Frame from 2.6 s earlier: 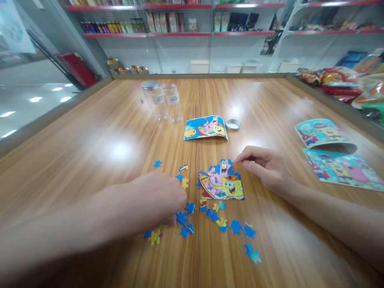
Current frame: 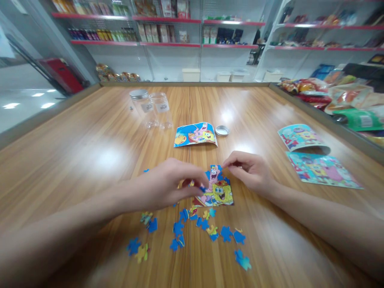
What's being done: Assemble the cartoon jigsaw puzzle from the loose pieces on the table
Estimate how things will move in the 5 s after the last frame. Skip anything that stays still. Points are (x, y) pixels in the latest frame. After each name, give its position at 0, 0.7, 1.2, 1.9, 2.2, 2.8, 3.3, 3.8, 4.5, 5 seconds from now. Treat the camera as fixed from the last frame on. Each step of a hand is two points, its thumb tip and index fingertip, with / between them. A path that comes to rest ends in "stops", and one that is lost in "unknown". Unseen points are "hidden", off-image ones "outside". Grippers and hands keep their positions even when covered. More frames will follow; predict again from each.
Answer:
partly assembled cartoon jigsaw: (215, 190) (215, 190) (215, 190) (210, 192) (213, 194) (212, 195) (209, 196) (210, 189) (211, 188) (211, 186)
small blue puzzle piece: (203, 190) (204, 164) (199, 171) (200, 181) (201, 184) (196, 184) (197, 187) (201, 176) (201, 175) (200, 173)
left hand: (202, 192)/(209, 193) (206, 165)/(203, 162) (200, 168)/(201, 168) (199, 177)/(197, 177) (201, 182)/(195, 182) (193, 184)/(200, 183) (194, 184)/(200, 185) (197, 177)/(202, 181) (189, 178)/(201, 182) (187, 177)/(199, 180)
right hand: (230, 166)/(224, 170) (221, 173)/(214, 166) (222, 176)/(213, 168) (223, 174)/(215, 167) (223, 175)/(215, 169) (221, 179)/(212, 172) (216, 198)/(202, 191) (216, 189)/(204, 181) (216, 187)/(205, 178) (223, 178)/(217, 180)

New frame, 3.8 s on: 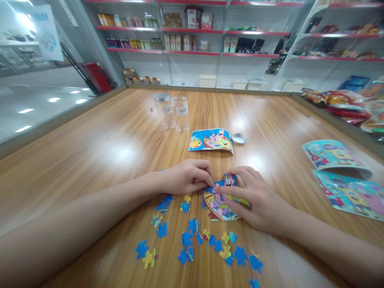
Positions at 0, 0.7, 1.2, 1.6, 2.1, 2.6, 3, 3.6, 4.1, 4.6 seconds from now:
left hand: (210, 185)/(215, 190) (201, 185)/(214, 191) (199, 184)/(212, 189) (200, 181)/(208, 188) (179, 151)/(183, 157) (182, 149)/(184, 151) (180, 146)/(179, 144) stops
right hand: (229, 201)/(217, 191) (230, 198)/(219, 187) (238, 191)/(231, 191) (242, 186)/(235, 188) (244, 184)/(239, 187) (243, 183)/(240, 187) (243, 183)/(240, 187) (242, 182)/(239, 184) (242, 181)/(239, 183) (245, 179)/(240, 181)

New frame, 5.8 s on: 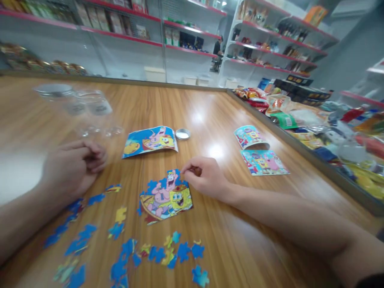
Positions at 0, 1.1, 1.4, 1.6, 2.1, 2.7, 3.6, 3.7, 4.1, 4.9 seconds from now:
plain blue puzzle piece: (184, 252) (184, 252) (184, 252) (184, 252) (184, 252) (177, 241) (172, 233) stops
blue puzzle piece with yellow-red edge: (197, 250) (197, 250) (197, 250) (197, 250) (197, 250) (195, 246) (191, 239) (191, 240) (183, 229) (184, 226)
left hand: (102, 153)/(92, 154) (121, 166)/(129, 169) (122, 166)/(133, 171) (137, 186)/(154, 181) (145, 204)/(165, 196) (145, 204)/(163, 197) (146, 204)/(163, 197) (146, 207)/(163, 198) (147, 210)/(160, 200) (147, 211)/(159, 202)
right hand: (186, 174)/(181, 176) (187, 207)/(206, 214) (187, 173)/(203, 184) (179, 184)/(181, 187) (180, 209)/(177, 211) (179, 259)/(180, 237) (190, 251)/(204, 228) (190, 254)/(203, 229) (184, 244)/(194, 222) (184, 241)/(189, 222)

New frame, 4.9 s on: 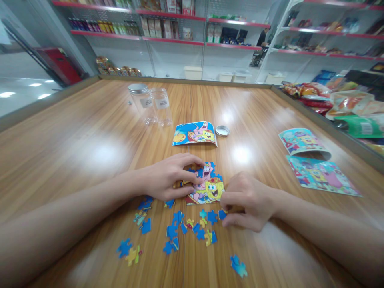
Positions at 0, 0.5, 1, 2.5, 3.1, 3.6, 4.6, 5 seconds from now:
left hand: (193, 192)/(202, 187) (180, 154)/(186, 152) (176, 144)/(179, 146) (168, 171)/(169, 166) (169, 170)/(170, 165) (169, 170)/(170, 165) (170, 169)/(165, 166) (171, 169)/(164, 165)
right hand: (224, 227)/(228, 213) (223, 188)/(222, 188) (241, 168)/(224, 168) (241, 185)/(231, 183) (235, 177)/(228, 180) (235, 175)/(231, 177) (228, 177)/(221, 181) (228, 178)/(221, 182)

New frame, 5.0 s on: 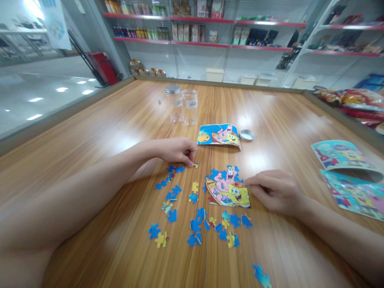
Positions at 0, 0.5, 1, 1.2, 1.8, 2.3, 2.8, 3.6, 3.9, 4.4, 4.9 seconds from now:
plain blue puzzle piece: (235, 220) (235, 220) (235, 220) (235, 220) (234, 223) (238, 195) (243, 172) (244, 169) (239, 173) stops
left hand: (193, 167)/(188, 162) (191, 165)/(189, 165) (220, 199)/(240, 186) (218, 197)/(239, 184) unknown
right hand: (252, 184)/(244, 187) (257, 177)/(248, 179) (251, 202)/(243, 200) (241, 229)/(235, 218) (238, 229)/(231, 218) (239, 221)/(244, 216) (245, 172)/(246, 172) (245, 167)/(245, 168) (245, 171)/(243, 172) (249, 170)/(244, 167) (248, 176)/(244, 173)

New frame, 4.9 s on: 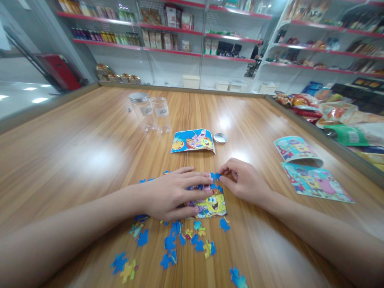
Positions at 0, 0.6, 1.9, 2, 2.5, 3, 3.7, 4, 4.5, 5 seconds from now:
plain blue puzzle piece: (215, 177) (215, 176) (213, 173) (213, 173) (213, 176) (226, 189) stops
yellow and blue puzzle piece: (209, 249) (209, 249) (209, 249) (209, 249) (209, 249) (211, 254) (215, 261) stops
left hand: (198, 212)/(216, 195) (197, 212)/(216, 195) (197, 212)/(216, 195) (197, 212)/(216, 195) (198, 212)/(215, 194) (194, 212)/(211, 195) (185, 186)/(193, 182) (138, 189)/(133, 183) (136, 179)/(133, 177) (151, 186)/(152, 184)

